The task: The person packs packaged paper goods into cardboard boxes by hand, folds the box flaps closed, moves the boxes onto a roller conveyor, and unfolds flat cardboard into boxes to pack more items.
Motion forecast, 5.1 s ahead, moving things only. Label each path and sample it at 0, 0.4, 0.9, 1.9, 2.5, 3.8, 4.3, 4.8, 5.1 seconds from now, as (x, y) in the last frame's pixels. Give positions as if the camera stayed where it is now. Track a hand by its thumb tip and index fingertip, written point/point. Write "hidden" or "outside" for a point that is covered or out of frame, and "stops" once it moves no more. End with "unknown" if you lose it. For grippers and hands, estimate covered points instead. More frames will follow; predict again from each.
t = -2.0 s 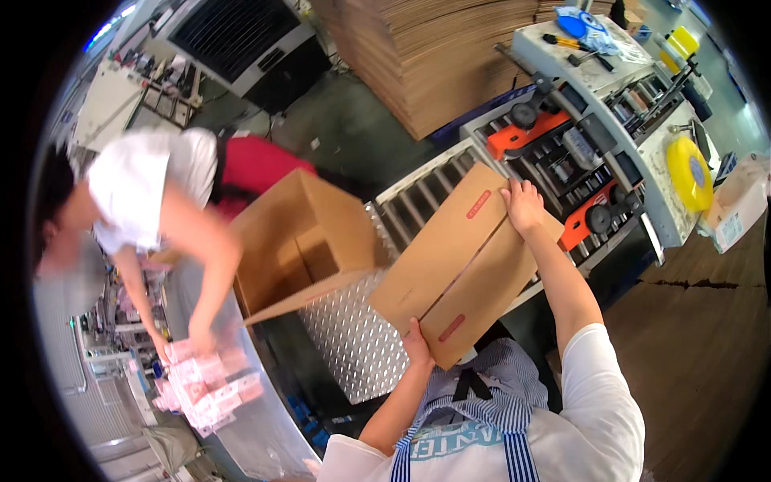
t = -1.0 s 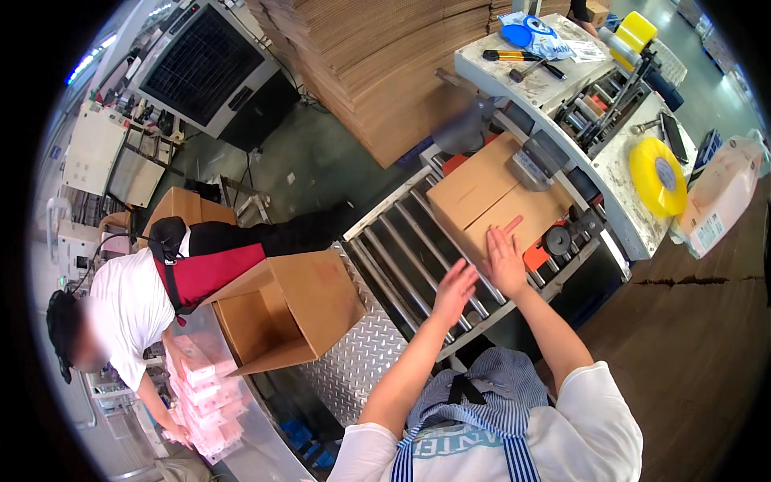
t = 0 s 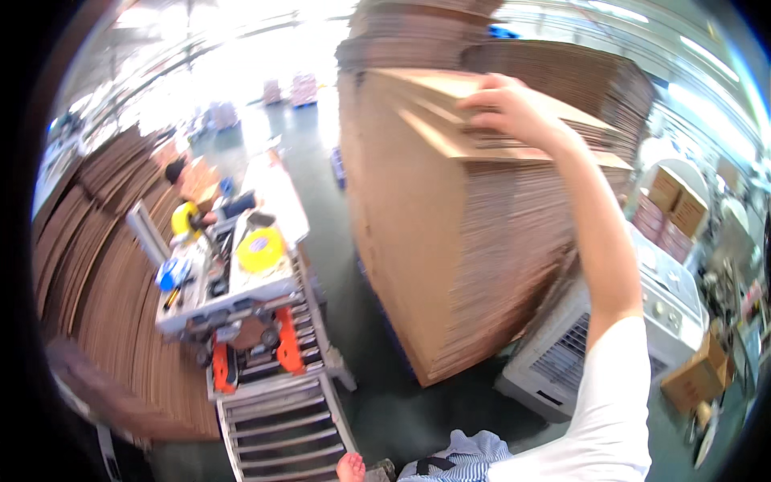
brown cardboard box: (482, 94) (529, 95) (588, 106) outside outside outside outside outside outside
left hand: (351, 457)/(358, 458) (375, 454)/(381, 453) (329, 439)/(294, 446) outside outside outside outside outside unknown
right hand: (479, 121)/(466, 106) (484, 81)/(485, 73) (565, 215)/(573, 167) (283, 454)/(251, 448) (383, 465)/(370, 474) (289, 456)/(303, 455) (310, 458)/(300, 450) (311, 461)/(304, 456) (315, 470)/(297, 459)

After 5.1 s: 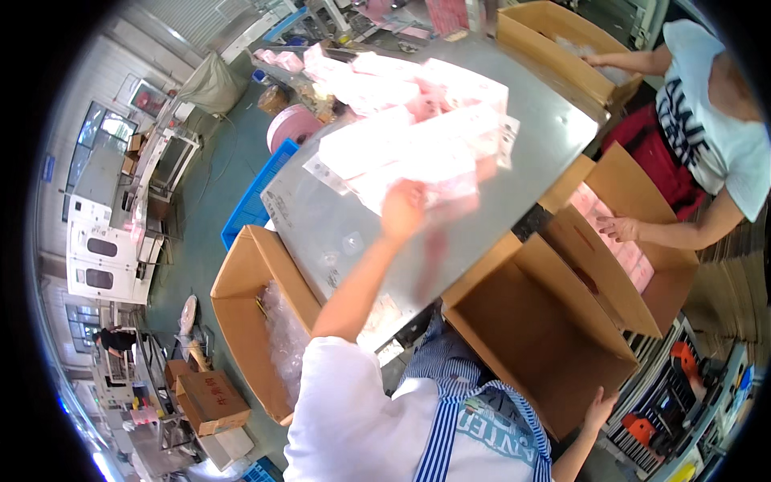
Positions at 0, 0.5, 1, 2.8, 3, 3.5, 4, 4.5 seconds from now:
row of five pink tissue packs: (404, 145) (420, 154) (414, 177) (452, 197) (453, 197) (437, 186) (424, 185) (421, 207)
left hand: (423, 192)/(420, 188) (439, 147)/(431, 129) (358, 163)/(350, 141) (341, 139)/(332, 134) (351, 131)/(336, 121) (360, 140)/(344, 118) (356, 152)/(364, 162) (333, 183)/(346, 191)
right hand: (601, 390)/(616, 387) (472, 273)/(481, 255) (444, 210)/(464, 207) (514, 209)/(522, 212) (516, 212)/(525, 214) (515, 213)/(527, 212) (514, 208)/(518, 212) (531, 222)/(517, 229)

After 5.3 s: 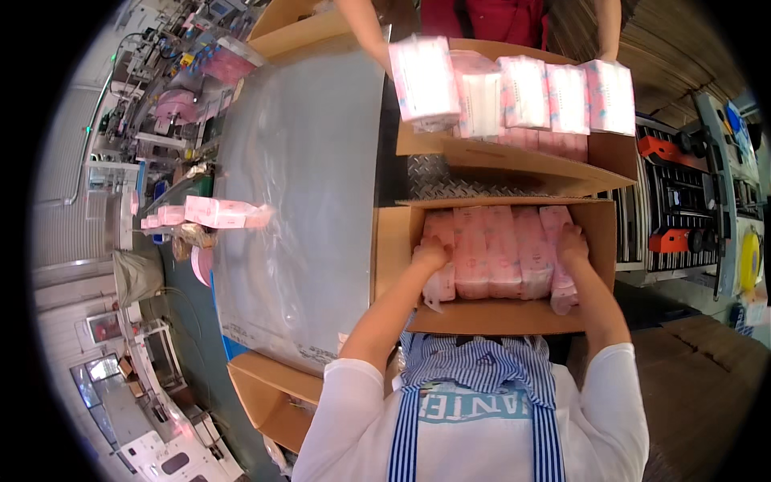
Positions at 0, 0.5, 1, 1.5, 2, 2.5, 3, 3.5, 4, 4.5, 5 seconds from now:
small clear plastic hook: hidden hidden (309, 309) (334, 275) hidden hidden hidden hidden hidden hidden hidden
small clear plastic hook: hidden hidden hidden hidden hidden (372, 397) (313, 364) (514, 280) hidden hidden hidden
left hand: (452, 249)/(441, 248) (473, 291)/(452, 263) (329, 299)/(309, 294) (355, 276)/(349, 264) (435, 255)/(426, 242) (364, 394)/(366, 396) (307, 372)/(316, 377) (296, 419)/(300, 419) (342, 403)/(343, 409) (341, 399)/(344, 406) (293, 322)/(271, 317)
right hand: (562, 236)/(567, 229) (527, 289)/(542, 261) (510, 289)/(503, 277) (514, 280)/(514, 274) (508, 275)/(509, 270) (496, 263)/(498, 262) (370, 305)/(357, 299) (509, 289)/(510, 286) (550, 259)/(548, 249) (545, 281)/(545, 271) (551, 296)/(551, 291)

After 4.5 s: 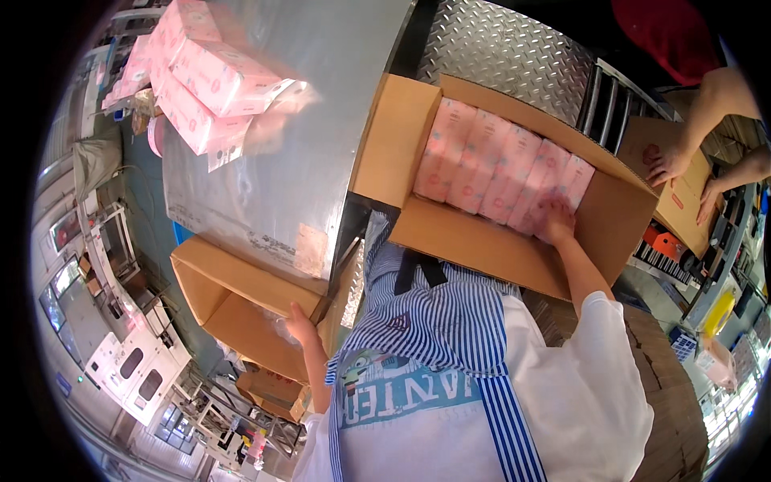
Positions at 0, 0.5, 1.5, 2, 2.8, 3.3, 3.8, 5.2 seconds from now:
pair of pink tissue packs: (217, 96) (217, 96) (293, 149) (486, 195) (461, 160) (456, 167) stops
row of three pink tissue packs: hidden hidden hidden hidden (189, 58) (172, 50) (203, 79) (524, 196)
left hand: (292, 301)/(295, 308) (245, 206)/(219, 200) (268, 165)/(271, 155) (439, 205)/(434, 156) (454, 194)/(468, 165) (206, 80)/(191, 79) (188, 120)/(169, 118) (373, 150)/(421, 125)
right hand: (543, 217)/(546, 207) (542, 235)/(543, 229) (337, 142)/(344, 113) (520, 223)/(529, 199) (534, 234)/(531, 223) (454, 94)/(447, 79) (259, 29)/(259, 23) (635, 248)/(619, 212)

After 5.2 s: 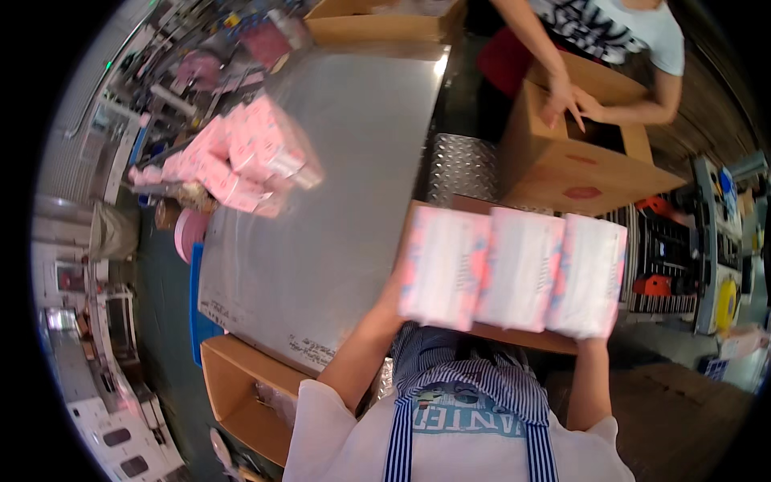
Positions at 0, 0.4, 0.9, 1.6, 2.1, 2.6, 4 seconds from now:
brown cardboard box: (506, 271) (506, 271) (525, 279) (562, 278) (560, 273) (557, 281) (658, 240)
row of three pink tissue packs: (516, 271) (551, 289) (536, 282) (564, 277) (564, 277) hidden hidden
left hand: (417, 253)/(442, 239) (503, 266)/(496, 268) (531, 288)/(536, 273) (517, 281)/(512, 258) (506, 283)/(489, 261) (495, 287)/(487, 280) (649, 231)/(636, 214)
right hand: (609, 282)/(589, 265) (570, 302)/(585, 282) (590, 310)/(598, 298) (593, 317)/(596, 300) (605, 258)/(610, 252) (614, 277)/(618, 275) (645, 264)/(652, 249)

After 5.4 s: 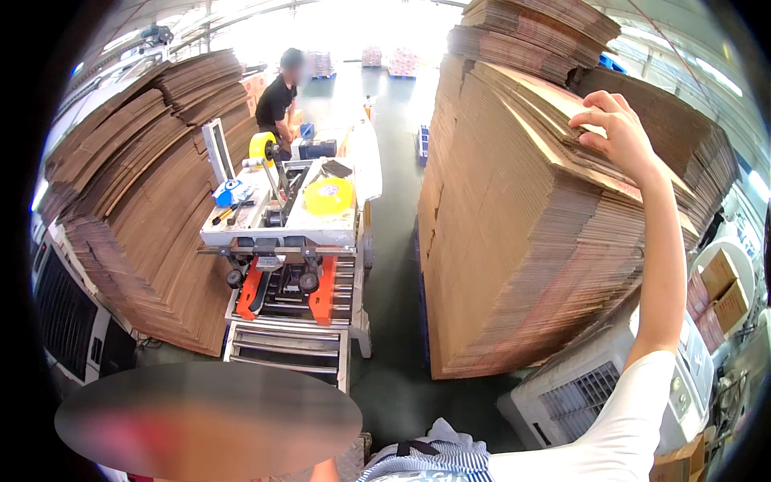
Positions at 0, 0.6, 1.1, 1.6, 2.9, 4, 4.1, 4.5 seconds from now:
brown cardboard box: (566, 108) (581, 107) (359, 418) (296, 477) (311, 472) outside outside (328, 460)
left hand: (341, 430)/(342, 429) (340, 419)/(333, 413) outside outside outside/(304, 481) outside outside outside
right hand: (590, 139)/(585, 124) (683, 182)/(684, 170) (416, 299)/(412, 288) (283, 402)/(263, 391) (318, 452)/(294, 446) (290, 448)/(269, 438) (293, 438)/(274, 426) (311, 371)/(309, 361)

